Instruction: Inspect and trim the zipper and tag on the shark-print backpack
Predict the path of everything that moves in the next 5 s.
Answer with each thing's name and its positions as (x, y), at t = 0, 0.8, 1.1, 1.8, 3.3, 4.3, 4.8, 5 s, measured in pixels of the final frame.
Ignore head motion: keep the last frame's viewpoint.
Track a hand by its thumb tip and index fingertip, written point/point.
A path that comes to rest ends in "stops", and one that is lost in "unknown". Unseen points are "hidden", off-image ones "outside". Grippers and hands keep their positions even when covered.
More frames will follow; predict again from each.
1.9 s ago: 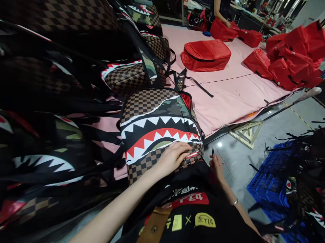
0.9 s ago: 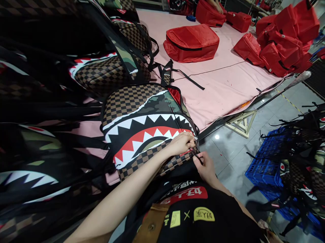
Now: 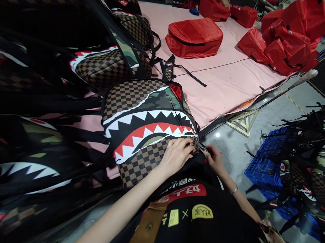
small thread snips: (207, 151) (198, 145) (198, 145) (195, 145) (181, 161) (201, 142) stops
left hand: (192, 154)/(194, 151) (191, 142)/(190, 146) (177, 136)/(177, 142) (176, 150)/(175, 155) (174, 149)/(174, 155) (125, 162)/(115, 152) (131, 161)/(125, 153) (130, 161)/(125, 153)
right hand: (206, 152)/(205, 149) (200, 147)/(197, 145) (201, 146)/(199, 146) (198, 147)/(196, 145) (184, 160)/(179, 165) (203, 144)/(204, 144) stops

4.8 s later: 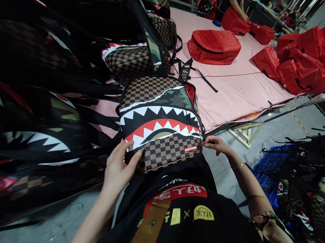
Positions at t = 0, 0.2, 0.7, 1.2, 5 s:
small thread snips: (205, 144) (206, 144) (205, 145) (203, 143) (183, 130)
right hand: (205, 146)/(207, 146) (207, 146)/(209, 146) (206, 147)/(208, 146) (201, 147)/(203, 145) (176, 126)/(176, 125)

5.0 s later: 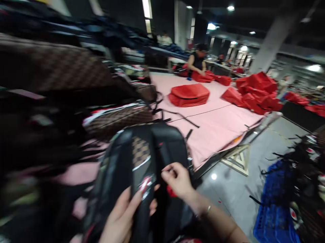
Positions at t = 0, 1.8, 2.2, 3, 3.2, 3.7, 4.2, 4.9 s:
checkered shark-print backpack: hidden (136, 193) (132, 200) (125, 204) (127, 204) (128, 203) (124, 207) (120, 214)
small thread snips: (170, 177) (158, 181) (155, 181) (165, 194) (164, 195) (159, 191) (154, 192) (150, 185)
right hand: (162, 175)/(162, 173) (143, 194)/(148, 186) (148, 190)/(158, 193) (162, 199)/(164, 196) (157, 200)/(159, 196) (157, 196)/(160, 195) (154, 194)/(157, 192) (151, 190)/(152, 186)

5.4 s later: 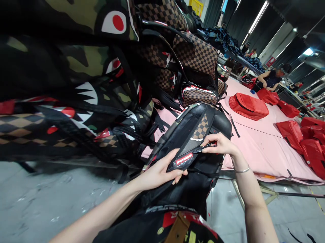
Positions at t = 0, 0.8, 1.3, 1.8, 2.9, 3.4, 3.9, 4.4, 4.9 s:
small thread snips: (204, 147) (202, 148) (200, 149) (195, 153) (201, 148) (194, 153) (194, 155) (209, 157) (208, 160)
left hand: (185, 170)/(186, 155) (186, 170)/(186, 155) (187, 170)/(189, 156) (189, 170)/(190, 158) (185, 170)/(187, 158) (188, 171)/(190, 157) (192, 170)/(193, 156) (204, 165)/(203, 151) (205, 165)/(204, 150)
right hand: (203, 152)/(202, 149) (203, 152)/(202, 149) (198, 157)/(198, 153) (191, 160)/(192, 156) (202, 151)/(199, 146) (197, 156)/(194, 151) (198, 158)/(195, 153) (213, 161)/(211, 155) (211, 163)/(210, 158)

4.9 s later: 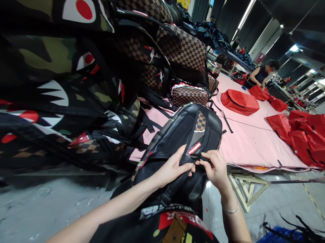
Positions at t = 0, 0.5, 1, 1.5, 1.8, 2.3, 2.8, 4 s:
checkered shark-print backpack: (180, 154) (182, 153) (184, 153) (185, 153) (185, 153) (186, 148) (187, 143) (183, 152)
small thread snips: (200, 158) (209, 151) (198, 150) (206, 153) (208, 152) (188, 154) (185, 162) (197, 156)
right hand: (203, 160)/(201, 156) (203, 152)/(204, 146) (201, 153)/(197, 150) (204, 152)/(200, 154) (203, 150)/(202, 144) (192, 162)/(189, 155) (185, 167)/(177, 157) (196, 163)/(199, 158)

